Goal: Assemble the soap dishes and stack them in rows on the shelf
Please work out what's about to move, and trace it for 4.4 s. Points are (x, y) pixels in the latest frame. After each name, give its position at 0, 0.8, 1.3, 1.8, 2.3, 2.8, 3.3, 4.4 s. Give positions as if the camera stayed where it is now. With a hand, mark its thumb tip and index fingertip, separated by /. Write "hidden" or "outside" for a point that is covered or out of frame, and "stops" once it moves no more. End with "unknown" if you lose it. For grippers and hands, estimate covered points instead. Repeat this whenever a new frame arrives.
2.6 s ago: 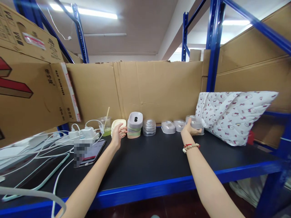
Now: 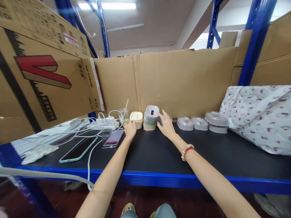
grey slotted soap dish body: (152, 112) (152, 112) (155, 109) (141, 116) (151, 127) (151, 133) (154, 136) (148, 122)
clear plastic lid: (167, 118) (167, 118) (167, 118) (167, 118) (167, 118) (166, 118) (165, 119) (147, 117)
right hand: (159, 122)/(156, 113) (155, 122)/(154, 118) (158, 119)/(156, 118) (148, 125)/(146, 123) (156, 113)/(154, 117) (161, 117)/(160, 119) (162, 123)/(164, 119) (149, 127)/(150, 118)

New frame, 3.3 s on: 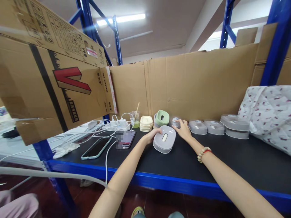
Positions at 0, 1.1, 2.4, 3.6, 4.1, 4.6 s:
grey slotted soap dish body: (165, 139) (158, 124) (165, 124) (198, 112) (206, 117) (215, 122)
clear plastic lid: (176, 122) (158, 119) (165, 120) (198, 108) (207, 113) (215, 118)
left hand: (161, 134)/(166, 132) (153, 116)/(154, 116) (156, 121)/(158, 118) (146, 119)/(152, 117) (148, 120)/(153, 118) (149, 120)/(151, 120)
right hand: (172, 126)/(174, 122) (160, 129)/(161, 120) (174, 114)/(170, 118) (208, 111)/(210, 113) unknown

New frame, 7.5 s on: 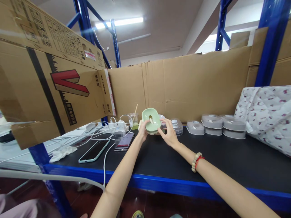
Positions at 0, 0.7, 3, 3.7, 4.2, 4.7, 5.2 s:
green slotted soap dish body: (151, 119) (157, 124) (159, 127) (158, 126) (157, 124) (161, 121) (196, 123)
clear plastic lid: (176, 123) (176, 123) (158, 121) (157, 120) (157, 120) (161, 117) (196, 119)
right hand: (158, 128)/(158, 121) (158, 129)/(159, 125) (159, 128)/(160, 121) (159, 125)/(164, 118) (164, 121)/(165, 119) (169, 118)/(167, 120) (191, 118)/(200, 125)

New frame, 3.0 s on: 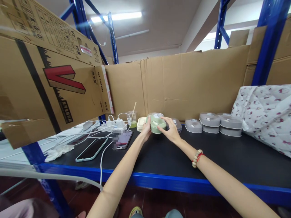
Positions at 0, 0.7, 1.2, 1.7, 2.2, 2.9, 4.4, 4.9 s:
green slotted soap dish body: (158, 125) (157, 124) (156, 122) (160, 119) (194, 121) stops
grey slotted soap dish body: hidden hidden hidden hidden (158, 119) (158, 119) (161, 118) (163, 114)
clear plastic lid: (157, 119) (156, 118) (156, 118) (160, 115) (195, 117) stops
cream drain tray: (141, 121) (141, 121) (141, 121) (141, 121) (141, 121) (141, 121) (145, 126) (145, 126)
left hand: (151, 115)/(153, 117) (151, 119)/(153, 117) (150, 117)/(153, 117) (150, 116)/(154, 116) (146, 117)/(150, 117) (146, 129)/(146, 125) (142, 125)/(143, 124) (142, 124)/(141, 124)
right hand: (158, 126)/(159, 119) (158, 123)/(162, 116) (163, 119)/(164, 117) (168, 116)/(166, 118) (190, 116)/(198, 123) (173, 123)/(173, 118) (162, 126)/(162, 122) (165, 123)/(164, 121)

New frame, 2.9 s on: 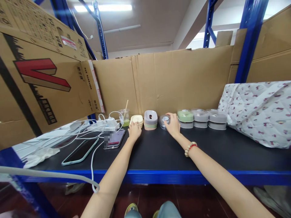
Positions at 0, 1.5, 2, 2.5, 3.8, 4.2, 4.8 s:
grey slotted soap dish body: (151, 116) (153, 115) (156, 112) (139, 120) (139, 122) (146, 124) (148, 122)
cream drain tray: (137, 119) (138, 124) (138, 124) (140, 127) hidden hidden hidden
left hand: (139, 127)/(139, 123) (135, 123)/(135, 122) (134, 122)/(134, 122) (135, 115)/(136, 117) (132, 119)/(134, 116) (141, 119)/(144, 118) (143, 121)/(141, 117)
right hand: (166, 120)/(165, 115) (155, 123)/(154, 120) (157, 120)/(157, 118) (147, 125)/(144, 125) (155, 130)/(152, 130) (161, 126)/(165, 119) (161, 123)/(164, 117)

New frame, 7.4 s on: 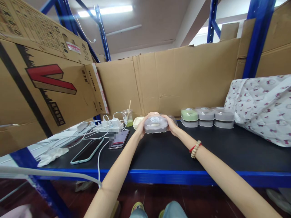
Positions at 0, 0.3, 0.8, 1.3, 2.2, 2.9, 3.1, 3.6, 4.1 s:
grey slotted soap dish body: (156, 125) (155, 125) (156, 124) (157, 125) (188, 102) (226, 109) stops
clear plastic lid: (156, 121) (155, 121) (156, 119) (157, 120) (188, 99) (226, 105) stops
left hand: (148, 116)/(150, 119) (148, 115)/(151, 119) (148, 117)/(151, 117) (148, 119)/(152, 118) (141, 118)/(144, 116) (141, 119)/(144, 117) (142, 119)/(144, 117) (143, 119)/(145, 117) (142, 119)/(143, 119)

